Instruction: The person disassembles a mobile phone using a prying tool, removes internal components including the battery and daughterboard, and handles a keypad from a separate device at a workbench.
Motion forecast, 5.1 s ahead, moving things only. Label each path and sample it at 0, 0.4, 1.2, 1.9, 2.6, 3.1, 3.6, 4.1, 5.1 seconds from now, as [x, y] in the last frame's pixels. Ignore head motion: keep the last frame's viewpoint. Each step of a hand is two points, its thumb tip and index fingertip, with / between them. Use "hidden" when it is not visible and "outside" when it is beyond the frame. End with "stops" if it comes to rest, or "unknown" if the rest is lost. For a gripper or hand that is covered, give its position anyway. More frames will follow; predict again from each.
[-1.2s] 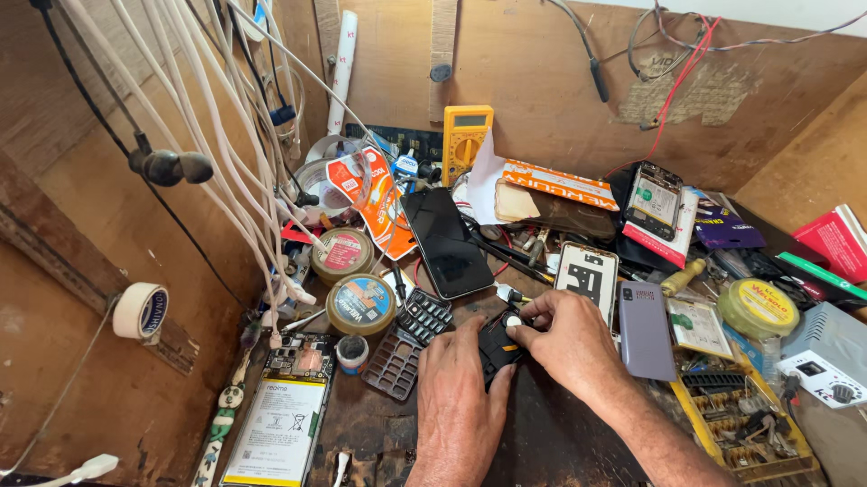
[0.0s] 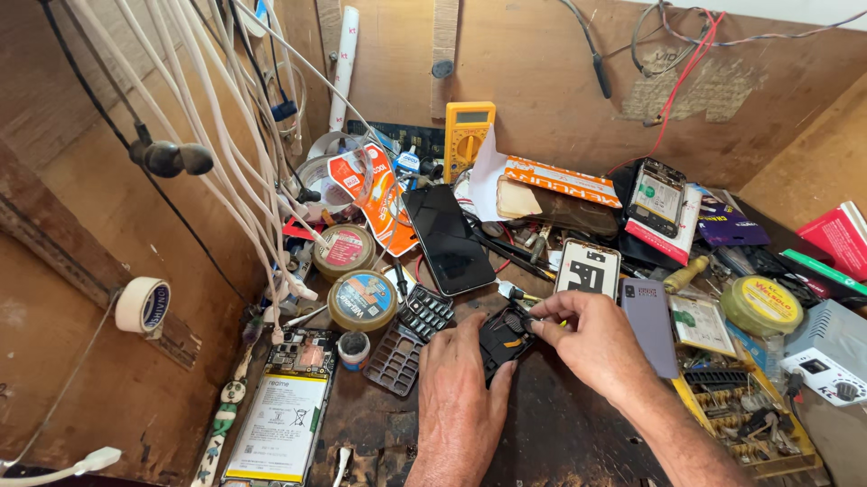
small round silver speaker: [530, 325] [533, 328] [537, 334] [531, 342] [524, 343] [527, 329] [526, 330] [523, 346] [528, 340]
left hand: [508, 370]/[478, 314] [507, 371]/[478, 316] [507, 370]/[476, 314] [503, 367]/[474, 312] [500, 366]/[476, 305] [498, 354]/[461, 301] [502, 356]/[459, 302] [503, 370]/[468, 304] [515, 355]/[479, 298]
right hand: [537, 328]/[537, 317] [537, 326]/[537, 321] [544, 325]/[537, 323] [537, 331]/[533, 327] [523, 356]/[531, 338] [530, 345]/[541, 321] [527, 347]/[534, 326] [552, 328]/[558, 317] [719, 256]/[720, 254]

